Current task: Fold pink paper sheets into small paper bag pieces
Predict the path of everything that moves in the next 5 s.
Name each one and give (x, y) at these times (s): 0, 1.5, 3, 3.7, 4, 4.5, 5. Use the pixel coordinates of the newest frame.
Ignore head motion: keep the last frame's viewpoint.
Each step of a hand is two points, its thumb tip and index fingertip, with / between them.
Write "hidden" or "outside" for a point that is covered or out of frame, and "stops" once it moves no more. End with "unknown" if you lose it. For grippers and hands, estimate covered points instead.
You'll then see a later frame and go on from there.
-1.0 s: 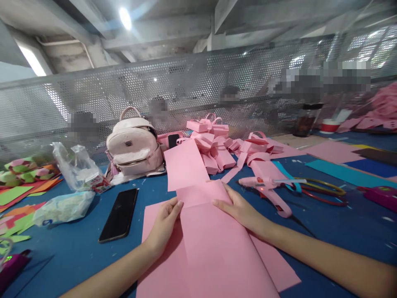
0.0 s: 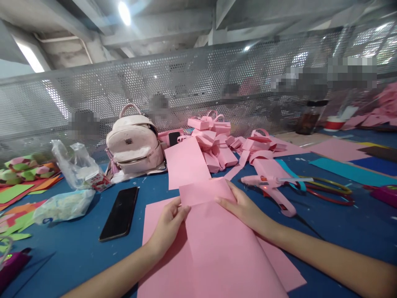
folded pink paper sheet: (223, 240) (222, 234) (212, 220) (214, 217) (214, 207) (213, 202) (213, 202)
left hand: (194, 203)/(197, 203) (199, 208)/(199, 205) (194, 203)/(191, 203) (199, 208)/(200, 198) (200, 210)/(202, 204) (199, 207)/(202, 212) (199, 207)/(201, 216)
right hand: (215, 195)/(213, 178) (214, 195)/(214, 182) (213, 203)/(210, 188) (213, 201)/(211, 188) (216, 192)/(215, 181) (216, 192)/(213, 183) (216, 192)/(214, 184)

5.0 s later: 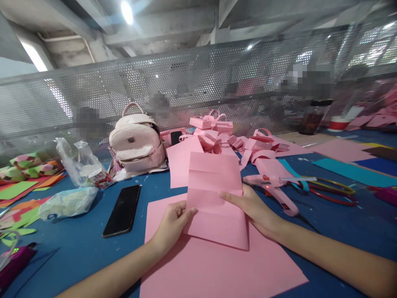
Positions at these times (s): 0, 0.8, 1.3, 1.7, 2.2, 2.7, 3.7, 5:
folded pink paper sheet: (215, 200) (215, 200) (215, 199) (210, 195) (208, 204) (207, 203) (201, 220) (194, 233)
left hand: (202, 205)/(203, 214) (201, 205)/(203, 215) (200, 204)/(198, 218) (196, 202)/(195, 215) (186, 190)/(176, 208) (186, 190)/(176, 210) (180, 200)/(166, 215) (175, 211)/(158, 226)
right hand: (219, 191)/(216, 183) (219, 190)/(216, 182) (218, 192)/(215, 181) (217, 191)/(214, 186) (215, 200)/(210, 188) (216, 192)/(212, 185) (218, 193)/(221, 195) (216, 188)/(220, 193)

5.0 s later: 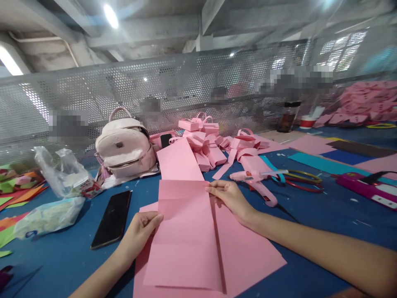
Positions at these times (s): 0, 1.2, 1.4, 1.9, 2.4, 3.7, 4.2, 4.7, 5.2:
folded pink paper sheet: (185, 232) (184, 226) (184, 227) (182, 220) (179, 215) (173, 208) (172, 207) stops
left hand: (165, 212)/(149, 229) (162, 209)/(148, 227) (160, 208)/(148, 227) (158, 207)/(148, 224) (157, 205)/(152, 221) (155, 203)/(156, 210) (154, 202)/(154, 211) (153, 202)/(155, 209) (153, 201)/(156, 204)
right hand: (204, 187)/(208, 190) (199, 197)/(215, 214) (198, 200)/(212, 222) (198, 206)/(218, 232) (197, 210)/(215, 234) (195, 219)/(217, 240) (197, 221)/(217, 241) (198, 226)/(219, 235) (202, 202)/(198, 194)

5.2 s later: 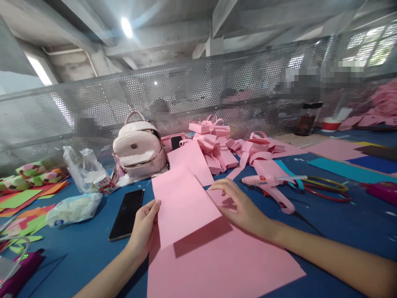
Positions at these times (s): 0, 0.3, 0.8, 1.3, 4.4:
folded pink paper sheet: (183, 205) (191, 207) (195, 208) (194, 208) (203, 212)
left hand: (166, 200)/(169, 204) (169, 201)/(168, 192) (175, 211)/(175, 215) (177, 211)/(174, 222) unknown
right hand: (214, 204)/(210, 197) (217, 206)/(214, 210) (214, 199)/(229, 210) (210, 209)/(211, 199) (187, 208)/(192, 211)

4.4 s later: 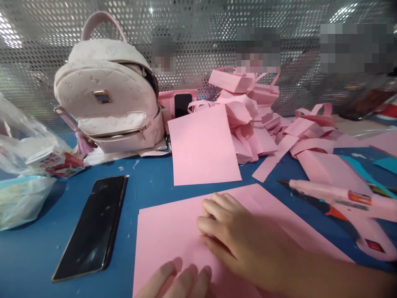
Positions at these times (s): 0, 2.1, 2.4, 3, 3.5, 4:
folded pink paper sheet: (239, 252) (241, 252) (242, 253) (245, 257) outside outside
right hand: (203, 231)/(214, 243) (199, 235)/(209, 246) (199, 236)/(211, 250) (196, 240)/(205, 235) (195, 243)/(199, 240) (199, 248)/(201, 246)

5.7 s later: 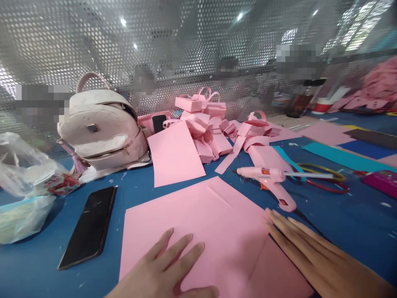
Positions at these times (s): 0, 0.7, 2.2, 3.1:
folded pink paper sheet: (220, 232) (218, 243) (219, 271) (198, 236)
left hand: (200, 288)/(220, 282) (232, 286)/(223, 255) (201, 212)/(179, 220) (181, 202)/(164, 222)
right hand: (285, 294)/(271, 231) (260, 277)/(241, 270) (272, 221)/(251, 222) (207, 205)/(200, 196)

